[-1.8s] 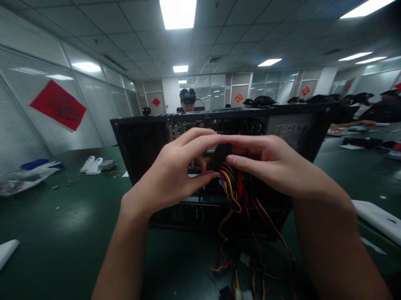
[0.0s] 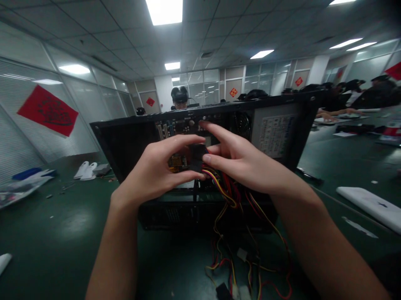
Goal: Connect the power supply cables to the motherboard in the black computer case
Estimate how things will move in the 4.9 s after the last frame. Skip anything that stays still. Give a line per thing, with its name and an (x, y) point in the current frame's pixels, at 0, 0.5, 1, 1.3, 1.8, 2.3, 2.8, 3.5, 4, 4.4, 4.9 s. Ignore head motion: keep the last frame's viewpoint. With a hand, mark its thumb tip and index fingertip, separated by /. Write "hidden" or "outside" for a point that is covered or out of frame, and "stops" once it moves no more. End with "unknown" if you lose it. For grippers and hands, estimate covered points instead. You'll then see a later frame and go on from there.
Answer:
multicolored power cable bundle with black connector: (203, 164) (188, 165) (196, 182) (197, 178) (199, 176) (200, 180) stops
left hand: (206, 181)/(205, 143) (187, 174)/(186, 150) (185, 180)/(188, 158) (188, 168)/(190, 164) (195, 172)/(191, 179) (199, 177)/(197, 182) (200, 177)/(198, 179) (201, 178)/(198, 182) (200, 175)/(197, 178) (203, 175)/(199, 180) (203, 174)/(200, 181)
right hand: (203, 158)/(190, 127) (195, 154)/(177, 142) (189, 174)/(178, 172) (189, 166)/(183, 166) (205, 170)/(203, 169) (205, 176)/(205, 172) (206, 175)/(206, 172) (208, 173)/(207, 171) stops

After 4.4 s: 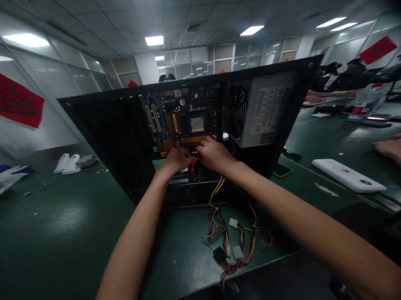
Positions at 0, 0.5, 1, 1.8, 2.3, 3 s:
right hand: (201, 156)/(199, 154) (201, 155)/(199, 155) (202, 157)/(201, 152) (201, 155)/(200, 149) (203, 156)/(200, 150) (209, 156)/(206, 155)

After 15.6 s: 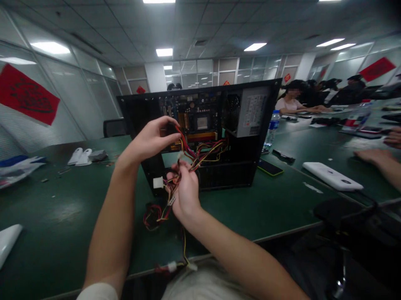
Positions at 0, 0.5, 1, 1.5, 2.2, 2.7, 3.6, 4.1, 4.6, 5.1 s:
multicolored power cable bundle with black connector: (188, 152) (190, 155) (192, 148) (188, 133) (205, 128) (202, 130) (201, 136) (203, 137) (196, 147) (201, 154)
left hand: (183, 138)/(181, 129) (180, 139)/(180, 131) (186, 150)/(196, 137) (178, 142)/(183, 119) (197, 139)/(197, 127) (198, 144)/(195, 122) (199, 137)/(197, 123) (200, 138)/(196, 121) (194, 148)/(196, 146) (197, 153)/(196, 154)
right hand: (179, 162)/(181, 163) (186, 164)/(186, 168) (228, 167)/(229, 169) (190, 128)/(186, 121) (206, 119)/(202, 111) (203, 122)/(199, 117) (198, 126)/(196, 121) (199, 128)/(196, 120) (198, 140)/(197, 133) (204, 151)/(207, 149)

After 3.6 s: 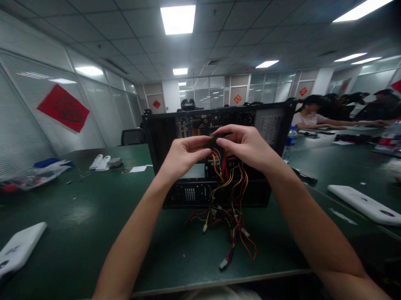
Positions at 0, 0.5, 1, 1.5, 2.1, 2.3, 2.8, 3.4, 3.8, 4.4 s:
multicolored power cable bundle with black connector: (216, 152) (217, 152) (208, 160) (213, 167) (213, 165) (213, 166) stops
left hand: (215, 153)/(213, 139) (214, 153)/(211, 137) (206, 161)/(208, 159) (209, 166)/(208, 167) (209, 164)/(206, 165) (209, 164)/(206, 166) (210, 162)/(205, 160) (210, 165)/(208, 169) (211, 163)/(208, 166) (210, 161)/(207, 164)
right hand: (214, 143)/(211, 137) (214, 145)/(211, 136) (211, 154)/(210, 147) (216, 164)/(219, 162) (216, 164)/(218, 161) (216, 164)/(218, 161) (216, 162)/(216, 160) (217, 163)/(216, 161) (217, 163)/(214, 161) (220, 162)/(219, 165)

